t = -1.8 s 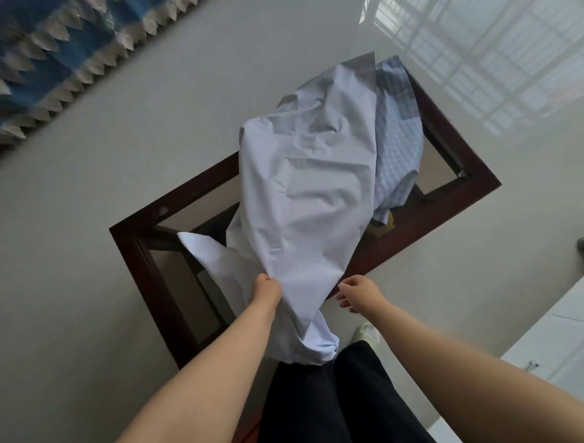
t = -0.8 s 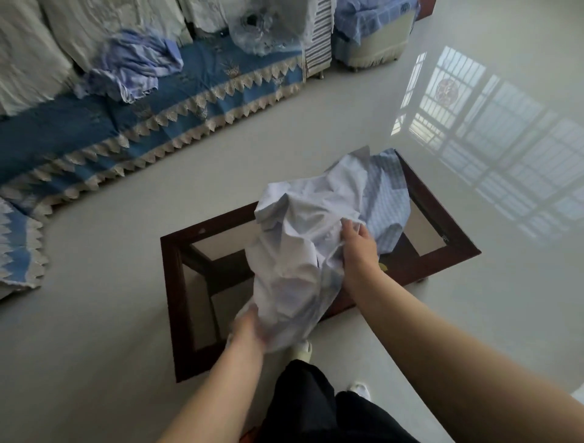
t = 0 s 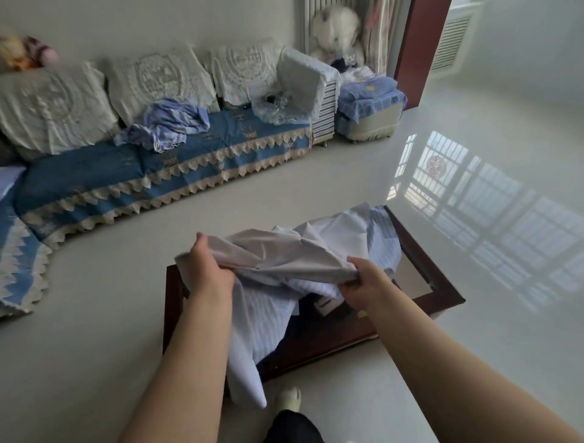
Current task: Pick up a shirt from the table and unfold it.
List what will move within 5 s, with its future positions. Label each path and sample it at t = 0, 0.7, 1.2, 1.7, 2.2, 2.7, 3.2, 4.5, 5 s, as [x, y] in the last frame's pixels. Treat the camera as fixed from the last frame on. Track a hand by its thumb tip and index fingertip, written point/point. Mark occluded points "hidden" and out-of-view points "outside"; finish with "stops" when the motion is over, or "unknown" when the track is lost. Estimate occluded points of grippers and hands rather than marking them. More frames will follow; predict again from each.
light blue checked shirt: [287, 265] [270, 241] [277, 282] [311, 261] [435, 394] outside outside outside outside
left hand: [205, 232]/[209, 239] [192, 154]/[198, 167] [202, 232]/[205, 236] [362, 183]/[367, 191] [570, 365]/[578, 341] outside outside outside [543, 369]/[539, 378]
right hand: [343, 255]/[340, 260] [378, 223]/[381, 222] [429, 267]/[408, 267] [378, 243]/[374, 229] [569, 377]/[544, 353] outside outside outside outside

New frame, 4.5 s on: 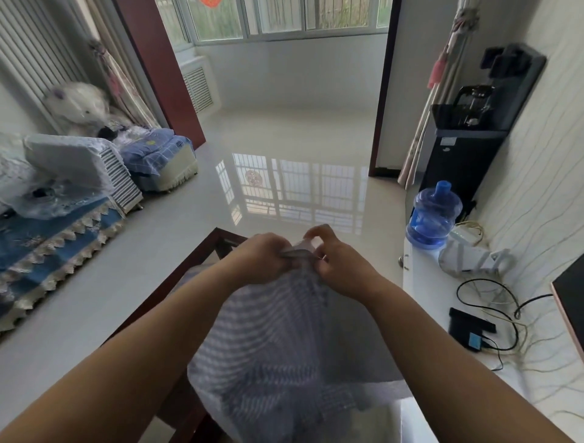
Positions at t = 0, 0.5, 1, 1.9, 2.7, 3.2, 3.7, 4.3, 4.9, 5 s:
light blue checked shirt: [287, 347] [297, 337] [305, 342] [283, 347] [309, 345] [311, 354] [311, 359] [312, 358] [311, 337] [309, 315]
left hand: [302, 259]/[285, 268] [265, 259]/[269, 265] [231, 248]/[229, 226] [278, 264]/[290, 254] [301, 273]/[297, 271] [309, 284]/[301, 283] [300, 279]/[298, 272] [300, 270]/[305, 274] [289, 259]/[279, 265] [282, 268]/[269, 270]
right hand: [308, 255]/[305, 238] [374, 248]/[371, 252] [358, 243]/[351, 243] [357, 248]/[350, 244] [331, 232]/[314, 231] [307, 248]/[304, 224] [303, 254]/[302, 264] [304, 255]/[308, 265] [306, 223]/[299, 228] [320, 182]/[311, 189]

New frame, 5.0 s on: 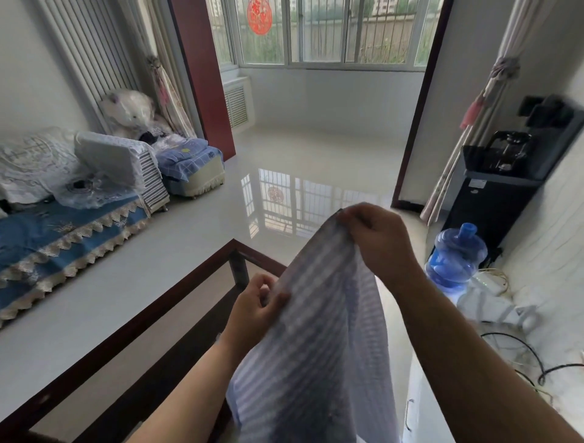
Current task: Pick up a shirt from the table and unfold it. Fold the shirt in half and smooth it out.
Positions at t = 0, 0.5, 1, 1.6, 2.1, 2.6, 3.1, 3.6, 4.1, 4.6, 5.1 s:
light blue checked shirt: [315, 343] [322, 300] [319, 308] [315, 320] [309, 310] [307, 305] [302, 332] [299, 337] [333, 326] [330, 318] [328, 319]
left hand: [294, 290]/[281, 289] [298, 252]/[277, 223] [288, 295]/[277, 291] [250, 251]/[235, 266] [239, 225]/[242, 218] [221, 223]/[221, 244] [311, 228]/[315, 236] [296, 243]/[288, 247] [262, 361]/[270, 352] [256, 288]/[259, 308] [265, 271]/[272, 247]
right hand: [343, 211]/[333, 216] [406, 105]/[396, 116] [398, 114]/[391, 125] [470, 154]/[461, 162] [473, 156]/[464, 161] [439, 157]/[431, 168] [302, 242]/[300, 245] [322, 222]/[323, 228] [370, 195]/[372, 208] [397, 187]/[394, 196] [392, 196]/[389, 209]

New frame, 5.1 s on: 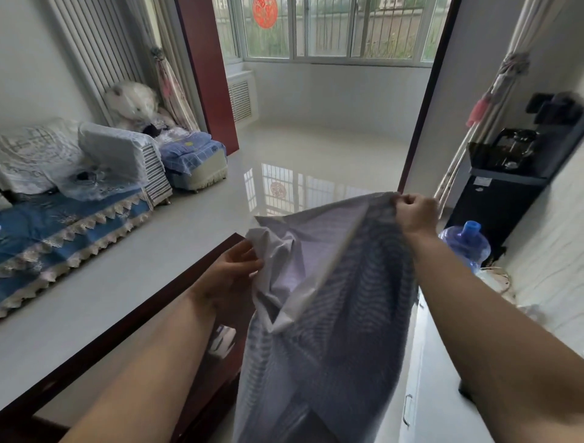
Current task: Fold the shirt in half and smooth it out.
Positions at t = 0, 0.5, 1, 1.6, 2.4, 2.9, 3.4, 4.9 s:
light blue checked shirt: [328, 315] [320, 323] [321, 309] [330, 299] [350, 302] [353, 315] [350, 317] [320, 309]
left hand: [267, 266]/[274, 243] [287, 274]/[288, 219] [183, 258]/[188, 266] [185, 199]/[201, 202] [193, 277]/[197, 276] [222, 259]/[228, 263] [204, 275]/[212, 271] [169, 200]/[183, 211]
right hand: [396, 193]/[392, 206] [367, 200]/[360, 209] [421, 193]/[418, 195] [441, 181]/[439, 190] [431, 192]/[430, 195] [430, 204]/[427, 208] [438, 208]/[435, 211] [451, 197]/[449, 202]

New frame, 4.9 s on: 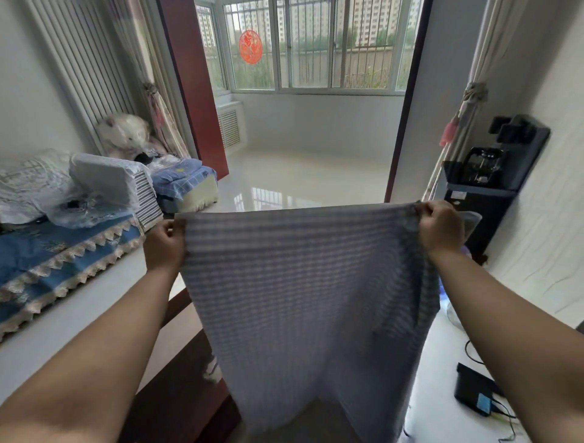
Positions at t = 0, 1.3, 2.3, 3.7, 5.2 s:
light blue checked shirt: [315, 311] [338, 316] [349, 287] [332, 295] [321, 320]
left hand: [174, 217]/[186, 227] [295, 295]/[281, 288] [235, 191]/[241, 188] [340, 194]/[341, 201] [321, 225]/[327, 231]
right hand: [422, 204]/[422, 209] [417, 181]/[412, 183] [482, 174]/[477, 174] [347, 200]/[339, 203] [319, 243]/[331, 223]

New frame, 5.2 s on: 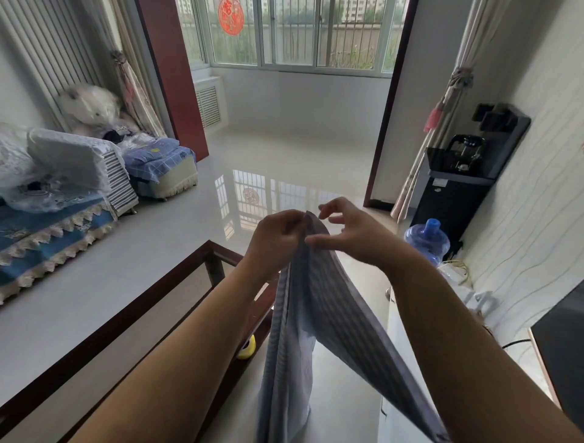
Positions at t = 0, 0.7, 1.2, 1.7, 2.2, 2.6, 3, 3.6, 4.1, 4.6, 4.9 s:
light blue checked shirt: [306, 320] [311, 318] [300, 310] [308, 302] [312, 294] [308, 312] [314, 293] [298, 300] [261, 316] [314, 341] [316, 307]
left hand: [306, 218]/[312, 224] [295, 196]/[300, 197] [286, 158]/[291, 157] [281, 161]/[289, 163] [260, 182]/[270, 171] [270, 186]/[278, 172] [262, 180]/[263, 178] [252, 177]/[258, 171] [279, 169]/[287, 182] [317, 204]/[326, 208] [295, 186]/[297, 196]
right hand: [304, 239]/[317, 216] [330, 235]/[343, 232] [342, 275]/[337, 303] [328, 357]/[334, 360] [385, 303]/[378, 305] [362, 309]/[358, 303] [460, 274]/[453, 279] [397, 298]/[407, 287] [295, 350]/[277, 320] [290, 260]/[292, 236] [350, 285]/[356, 282]

